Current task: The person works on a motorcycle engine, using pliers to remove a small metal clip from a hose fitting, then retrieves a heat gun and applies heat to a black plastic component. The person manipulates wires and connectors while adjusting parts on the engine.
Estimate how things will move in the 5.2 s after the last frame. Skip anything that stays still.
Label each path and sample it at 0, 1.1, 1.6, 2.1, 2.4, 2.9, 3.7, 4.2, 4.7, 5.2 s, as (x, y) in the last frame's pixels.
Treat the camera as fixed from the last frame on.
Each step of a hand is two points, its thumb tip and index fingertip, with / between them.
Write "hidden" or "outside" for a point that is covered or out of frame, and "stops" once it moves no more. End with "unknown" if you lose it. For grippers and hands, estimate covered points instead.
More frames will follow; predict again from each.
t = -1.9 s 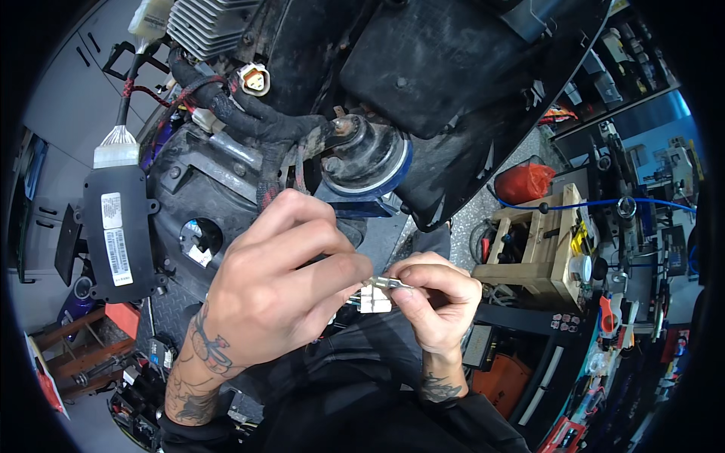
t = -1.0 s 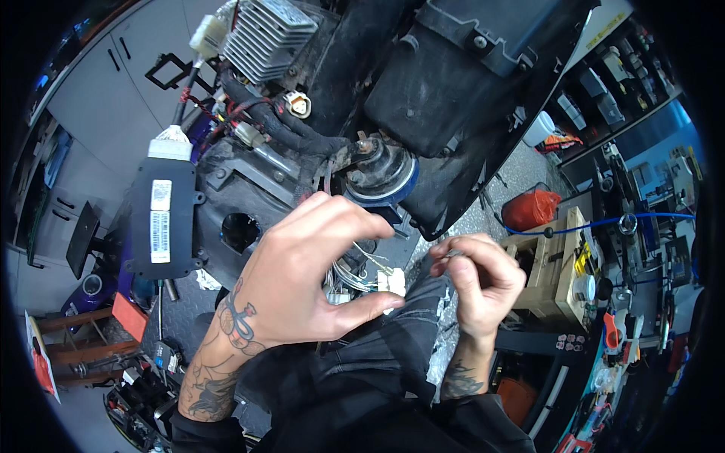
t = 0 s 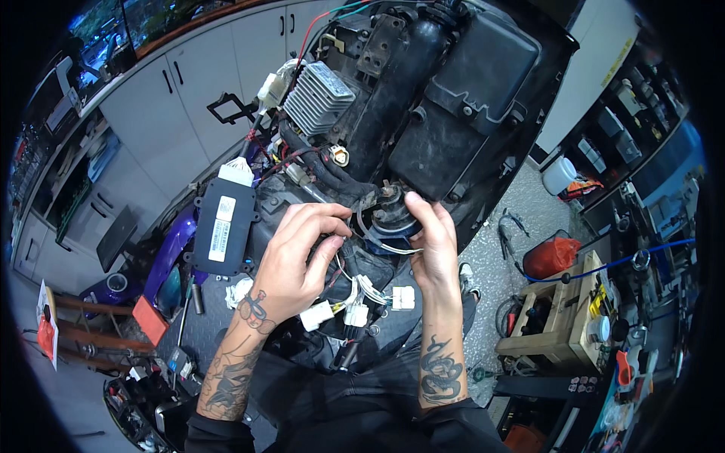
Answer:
left hand: (335, 238)/(340, 234) (343, 241)/(347, 237) (356, 234)/(358, 232) (350, 233)/(351, 234) (353, 233)/(353, 234) (353, 235)/(353, 236) (372, 173)/(377, 161) (369, 174)/(372, 161) (359, 177)/(368, 168) (362, 175)/(371, 164)
right hand: (408, 196)/(402, 184) (383, 217)/(384, 202) (388, 210)/(395, 205) (386, 200)/(385, 199) (390, 188)/(395, 188) (386, 194)/(395, 191) (375, 194)/(392, 178) (370, 198)/(386, 178) stops

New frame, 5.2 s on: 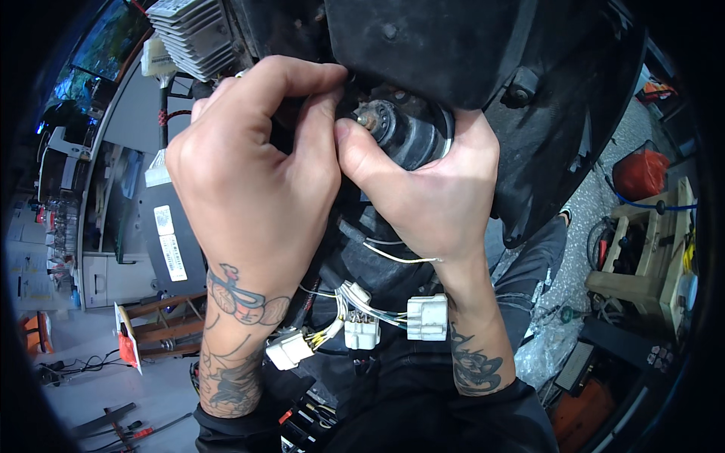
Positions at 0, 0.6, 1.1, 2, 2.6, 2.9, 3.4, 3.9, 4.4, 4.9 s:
left hand: (311, 98)/(321, 73) (340, 86)/(304, 48) (339, 78)/(324, 4) (319, 84)/(317, 61) (343, 81)/(320, 67) (328, 69)/(314, 62) (247, 208)/(252, 164) (275, 242)/(281, 240) (528, 282)/(525, 275) (527, 243)/(522, 243)
right hand: (350, 128)/(378, 86) (348, 123)/(383, 77) (349, 126)/(381, 82) (346, 121)/(375, 88) (345, 119)/(394, 83) (337, 124)/(394, 77) (402, 270)/(450, 169) (600, 318)/(607, 305) (554, 161)/(553, 162) (555, 138)/(563, 138)

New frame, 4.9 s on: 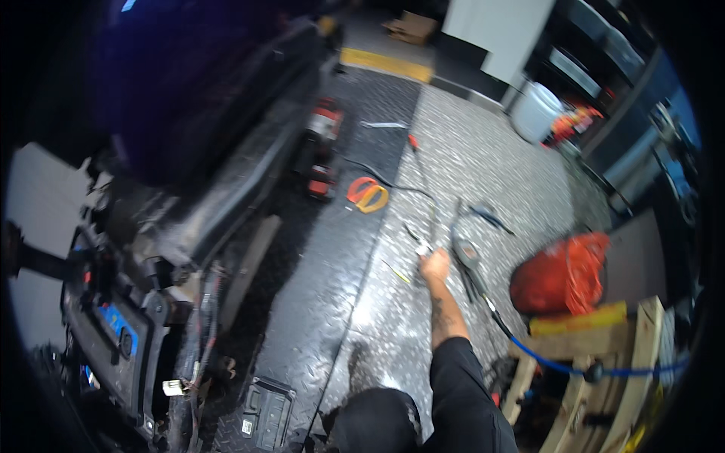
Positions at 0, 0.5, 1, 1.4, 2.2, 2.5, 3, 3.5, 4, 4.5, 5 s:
needle-nose pliers: (423, 248) hidden hidden hidden outside outside outside outside outside outside outside
right hand: (424, 257)/(438, 252) (401, 238)/(411, 231) (400, 259)/(407, 253) (420, 262)/(424, 257) outside outside outside outside outside outside outside

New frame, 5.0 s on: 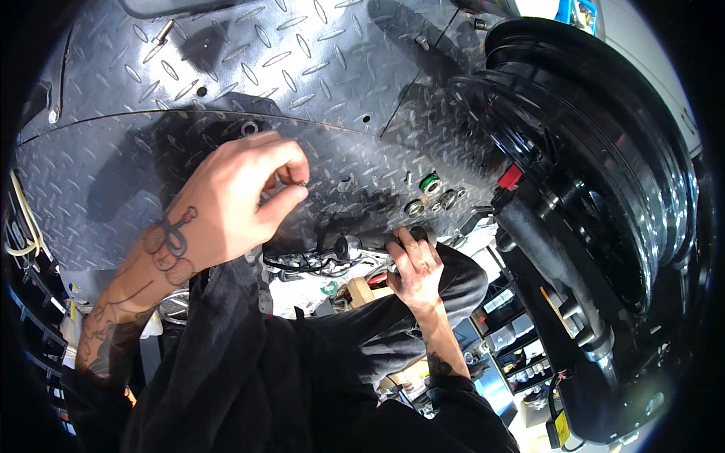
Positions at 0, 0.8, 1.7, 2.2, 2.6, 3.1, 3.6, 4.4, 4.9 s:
needle-nose pliers: (395, 266) (387, 234) outside outside outside (584, 423) (590, 422) stops
small metal spade terminal: (306, 185) (285, 170) outside outside outside (578, 444) (595, 423) stops
ratchet wrench with long socket: (368, 243) (369, 166) (369, 166) (369, 166) (369, 166) hidden hidden hidden hidden
left hand: (297, 189)/(293, 179) (267, 180)/(266, 173) outside outside (606, 431)/(613, 428) (605, 417)/(606, 417) (602, 417)/(605, 414) stops
right hand: (392, 269)/(391, 243) (377, 231)/(379, 210) outside outside (564, 448)/(569, 442) (587, 423)/(594, 416) (591, 423)/(601, 418) stops

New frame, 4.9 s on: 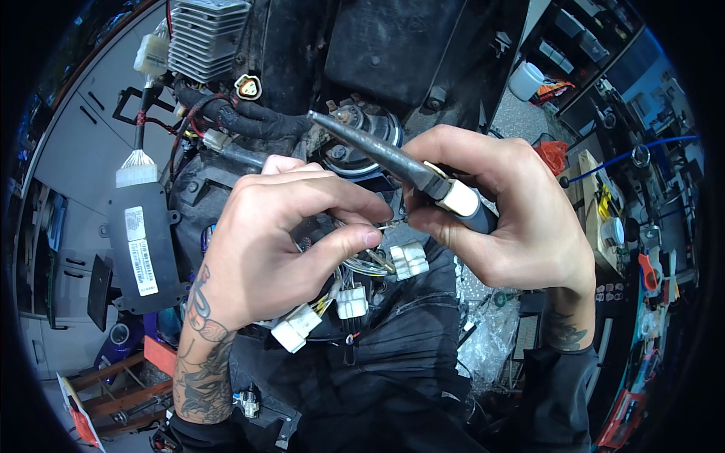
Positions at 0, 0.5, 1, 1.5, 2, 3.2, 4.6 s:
needle-nose pliers: (435, 183) (450, 155) (477, 218) (447, 208) (449, 208) (442, 221) (446, 220)
small metal spade terminal: (398, 222) (394, 202) (382, 184) (381, 206) (380, 210) (379, 221) (382, 230)
gray-sleeved two-wire lead: (365, 225) (354, 214) (356, 212) (355, 232) (355, 241) (349, 249) (357, 252)
left hand: (371, 243)/(370, 216) (367, 223)/(365, 204) (356, 206)/(355, 183) (360, 220)/(359, 200) (358, 224)/(358, 204) (349, 233)/(352, 211) (352, 235)/(357, 220)
right hand: (426, 223)/(397, 181) (409, 202)/(391, 143) (473, 227)/(464, 185) (463, 217)/(447, 169) (460, 215)/(440, 166) (458, 220)/(439, 184) (455, 209)/(438, 176)

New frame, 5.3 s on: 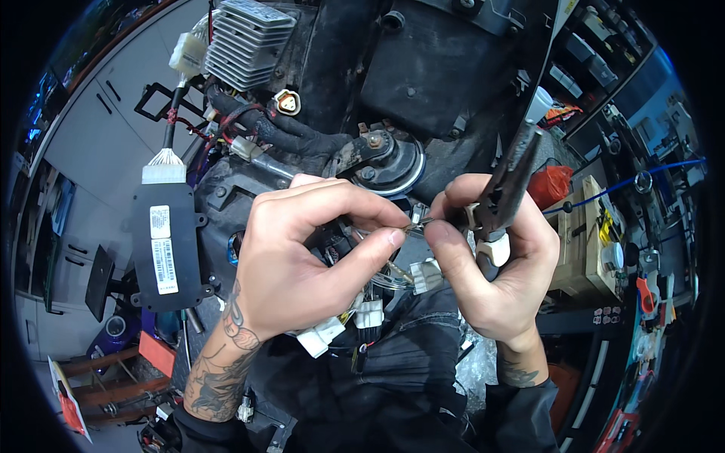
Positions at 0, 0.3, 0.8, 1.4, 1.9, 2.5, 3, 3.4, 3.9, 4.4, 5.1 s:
needle-nose pliers: (496, 212) (496, 210) (496, 205) (494, 210) (488, 211) (454, 253) (455, 254) (456, 254) (453, 257) stops
gray-sleeved two-wire lead: (365, 234) (364, 231) (366, 237) (375, 248) (361, 239) (357, 236) (358, 237) (360, 238) (357, 241) (359, 250) (384, 285)
left hand: (380, 243)/(385, 223) (384, 240)/(390, 215) (387, 240)/(392, 217) (390, 244)/(394, 221) (380, 236)/(381, 222) (381, 236)/(380, 220) (383, 233)/(384, 222) (385, 235)/(385, 222) (380, 240)/(382, 227) (373, 238)/(379, 227) (370, 241)/(375, 234)
right hand: (426, 236)/(438, 195) (425, 227)/(444, 194) (426, 224)/(446, 197) (426, 223)/(446, 199) (429, 240)/(450, 188) (449, 266)/(448, 226) (450, 272)/(448, 228) (454, 275)/(452, 228) stops

